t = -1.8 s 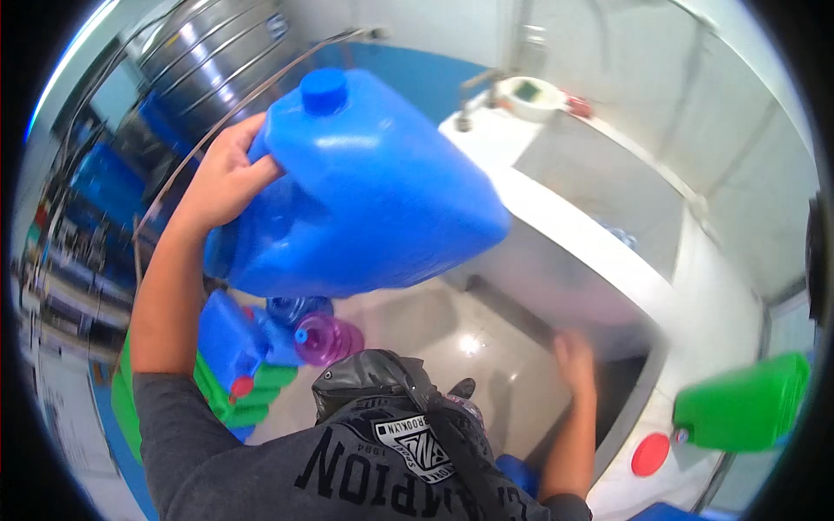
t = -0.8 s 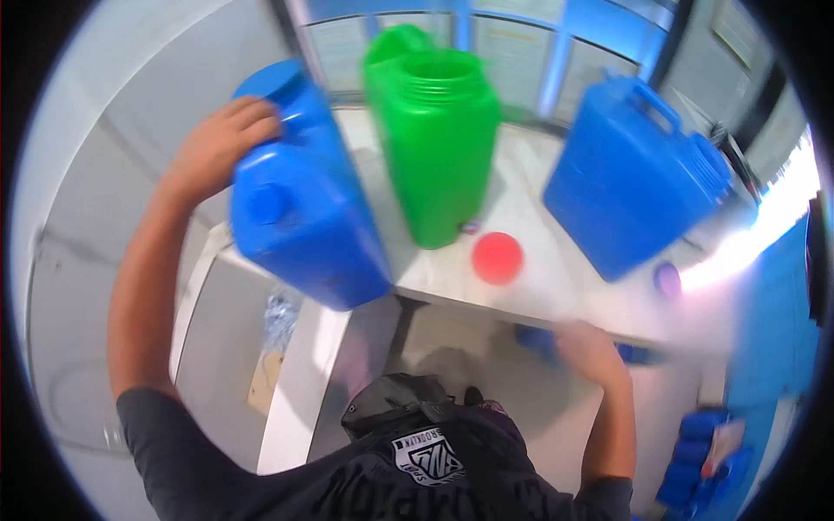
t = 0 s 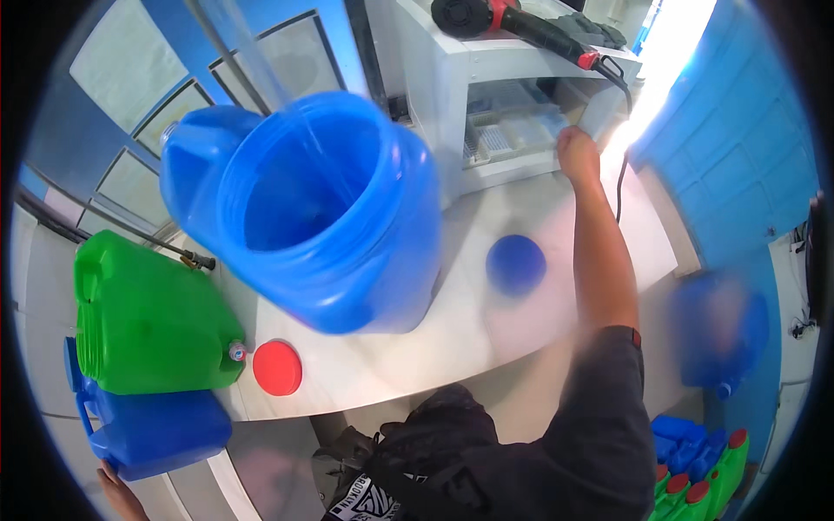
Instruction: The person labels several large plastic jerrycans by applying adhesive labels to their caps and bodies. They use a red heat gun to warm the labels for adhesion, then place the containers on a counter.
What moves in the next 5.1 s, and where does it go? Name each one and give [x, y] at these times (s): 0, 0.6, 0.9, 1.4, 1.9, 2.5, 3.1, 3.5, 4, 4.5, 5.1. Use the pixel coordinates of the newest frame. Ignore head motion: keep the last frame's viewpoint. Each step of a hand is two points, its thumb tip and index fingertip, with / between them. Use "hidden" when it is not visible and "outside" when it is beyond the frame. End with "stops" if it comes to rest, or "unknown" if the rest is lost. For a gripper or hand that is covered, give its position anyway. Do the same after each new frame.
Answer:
red and black heat gun: [495, 17] [495, 17] [495, 17] [495, 17] [495, 17] [495, 17] [495, 17] [507, 13] outside [685, 380] [223, 424]
small printed seal sleeve: hidden [550, 119] [557, 116] [347, 442] [392, 448] [436, 450] [407, 390] [243, 406] [120, 480] [109, 461] [111, 465]
left hand: [109, 461]/[102, 460] [114, 467]/[100, 461] [98, 452]/[78, 446] [309, 455]/[309, 380] [384, 482]/[402, 463] [434, 447]/[428, 435] [393, 384]/[402, 377] [242, 416]/[229, 402] [118, 486]/[119, 484] [107, 466]/[106, 465] [123, 468]/[100, 459]
right hand: [563, 138]/[562, 136] [563, 119]/[561, 119] [565, 123]/[567, 122] [364, 449]/[370, 449] [405, 511]/[411, 505] [445, 475]/[455, 459] [424, 421]/[434, 398] [530, 17]/[565, 1] [522, 9]/[534, 12] [708, 462]/[675, 413] outside/[215, 464]

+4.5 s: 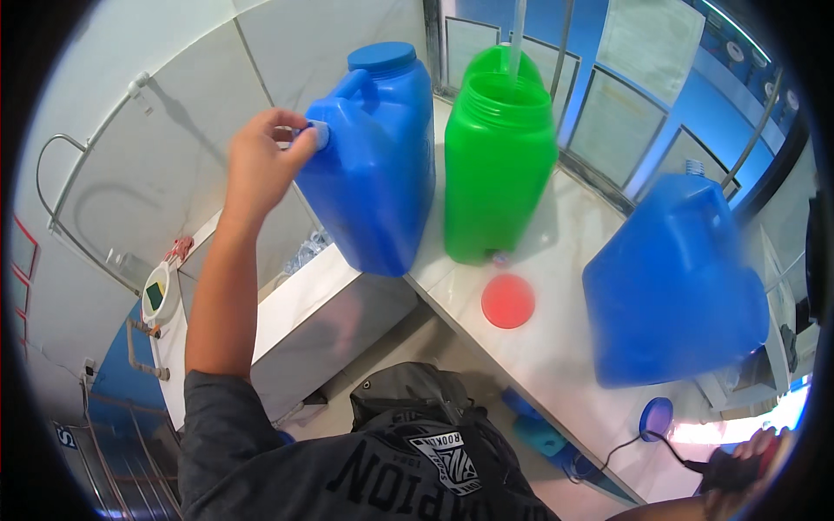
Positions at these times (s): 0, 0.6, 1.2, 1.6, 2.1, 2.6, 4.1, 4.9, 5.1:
blue jerrycan with blue caps: [371, 163] [371, 163] [371, 163] [371, 163] [371, 163] [375, 153] [353, 153] [357, 167] [357, 167]
red and black heat gun: hidden [560, 303] [521, 296] [469, 265] [467, 273] [740, 444] [784, 316] stops
left hand: [311, 132]/[302, 128] [324, 160]/[318, 118] [324, 165]/[329, 100] [320, 162]/[322, 97] [280, 145]/[280, 107] [326, 153]/[300, 128] [320, 85]/[326, 76] [340, 255]/[332, 269] [371, 247]/[371, 263]

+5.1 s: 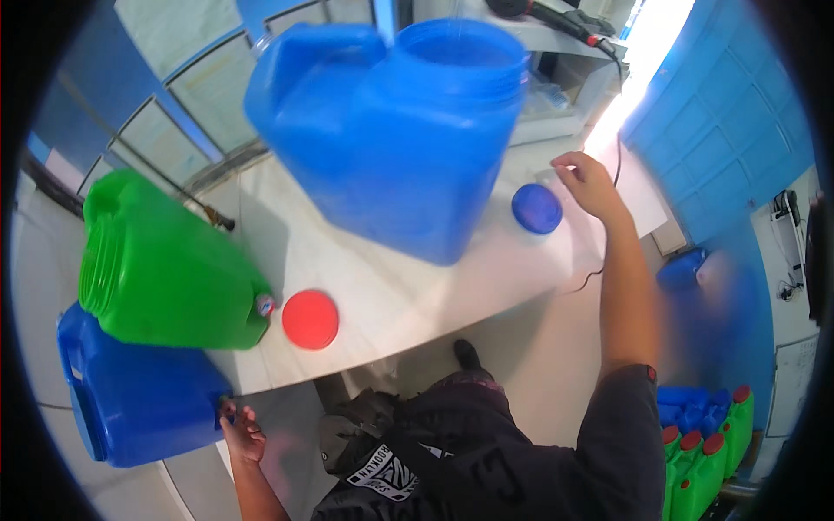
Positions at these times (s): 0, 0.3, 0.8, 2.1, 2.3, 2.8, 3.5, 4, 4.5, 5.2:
red and black heat gun: [537, 10] [537, 10] [537, 10] [537, 10] [537, 10] [525, 8] outside [704, 149] [494, 251] [269, 397]
small printed seal sleeve: hidden hidden hidden [502, 266] [488, 267] [272, 234] [282, 266] [290, 287] [234, 419] [233, 405]
left hand: [223, 407]/[237, 414] [213, 405]/[222, 413] [336, 383]/[328, 380] [484, 276]/[469, 256] [459, 274]/[459, 265] [275, 241]/[255, 237] [254, 208]/[241, 204] [296, 296]/[279, 291] [240, 418]/[244, 421] [252, 401]/[232, 413]
right hand: [560, 169]/[556, 164] [548, 117]/[547, 113] [505, 113]/[506, 106] [512, 254]/[507, 253] [498, 267]/[492, 263] [567, 16]/outside [596, 20]/[585, 5] [703, 285]/[687, 221] [543, 366]/[507, 347] [300, 419]/[297, 406]

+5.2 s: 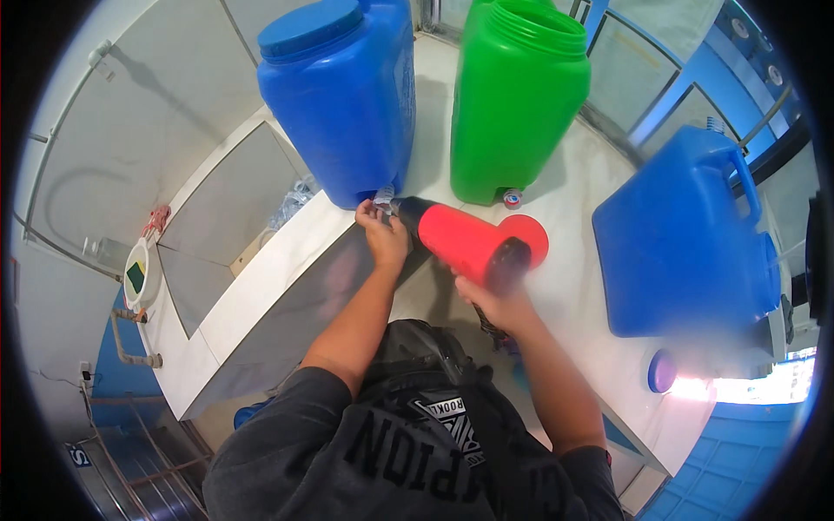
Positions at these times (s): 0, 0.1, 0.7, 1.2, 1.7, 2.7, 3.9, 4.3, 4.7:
red and black heat gun: [463, 242] [464, 231] [472, 235] [502, 252] hidden [783, 276] [777, 261] stops
large red screw cap: [528, 238] [528, 238] [528, 238] [528, 238] [528, 238] [538, 22] [529, 18] [544, 21] [544, 21]
small printed seal sleeve: [383, 201] [384, 201] [386, 199] [389, 179] stops
left hand: [392, 217]/[366, 202] [390, 217]/[365, 200] [392, 219]/[368, 203] [377, 227]/[341, 205] [480, 245]/[481, 198] [556, 25]/outside outside [399, 58]/[367, 71] [400, 215]/[367, 203]
right hand: [459, 283]/[463, 272] [459, 271]/[462, 263] [471, 272]/[468, 263] [509, 305]/[500, 278] unknown

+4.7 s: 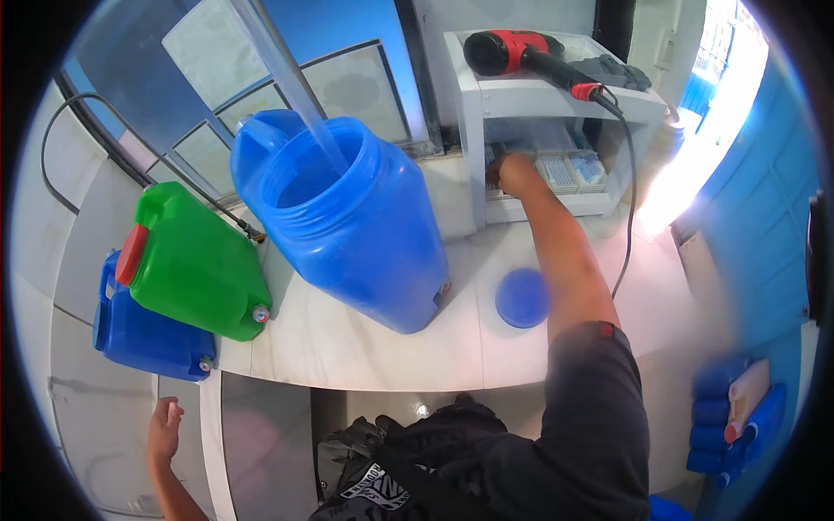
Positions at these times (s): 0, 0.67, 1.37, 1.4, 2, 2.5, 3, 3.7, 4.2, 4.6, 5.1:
long printed seal band: hidden [450, 329] [419, 383] [422, 384] [360, 389] [325, 392] [262, 341] [162, 350] [107, 261] [134, 232] [125, 264]
long printed seal band: hidden [453, 318] [425, 329] [425, 326] [528, 203] [504, 178] hidden hidden hidden hidden hidden
left hand: [174, 401]/[175, 401] [428, 373]/[410, 326] [443, 360]/[436, 348] [444, 361]/[435, 349] [345, 354]/[363, 365] [324, 384]/[328, 375] [266, 353]/[262, 347] [160, 350]/[156, 338] [106, 292]/[102, 270] [119, 259]/[123, 245] [120, 286]/[120, 274]
right hand: [500, 178]/[489, 177] [475, 298]/[470, 287] [442, 338]/[445, 324] [442, 339]/[445, 323] [516, 181]/[522, 185] [502, 142]/[511, 135] [272, 388]/[287, 355] [161, 347]/[170, 348] [100, 239]/[113, 232] [136, 212]/[151, 211] [133, 266]/[138, 251]

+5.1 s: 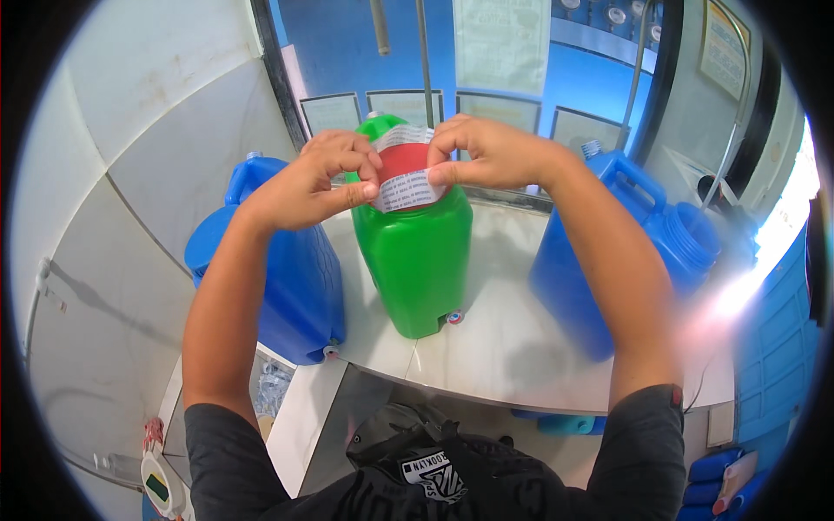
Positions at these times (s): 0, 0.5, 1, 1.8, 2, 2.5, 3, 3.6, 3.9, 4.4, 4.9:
red and black heat gun: [717, 195] [717, 195] [717, 195] [710, 196] [707, 193] [774, 210] [737, 336] [558, 320] [556, 314] [562, 309] [560, 300]
long printed seal band: [407, 180] [407, 189] [407, 199] [401, 198] [397, 197] [401, 195] stops
left hand: [377, 203]/[367, 187] [401, 194]/[378, 148] [396, 200]/[359, 136] [420, 210]/[410, 145] [414, 210]/[407, 147] [402, 210]/[413, 138] [392, 208]/[429, 142] [397, 208]/[433, 142] [419, 198]/[422, 132] [411, 125]/[397, 106] [424, 129]/[415, 115]
right hand: [437, 192]/[444, 178] [437, 209]/[431, 143] [425, 203]/[442, 142] [722, 213]/[732, 207] [715, 209]/[725, 203] [776, 262]/[771, 253] [695, 407]/[697, 374] [556, 371]/[563, 339] [560, 366]/[565, 343] [565, 364]/[567, 353] [567, 363]/[571, 347]

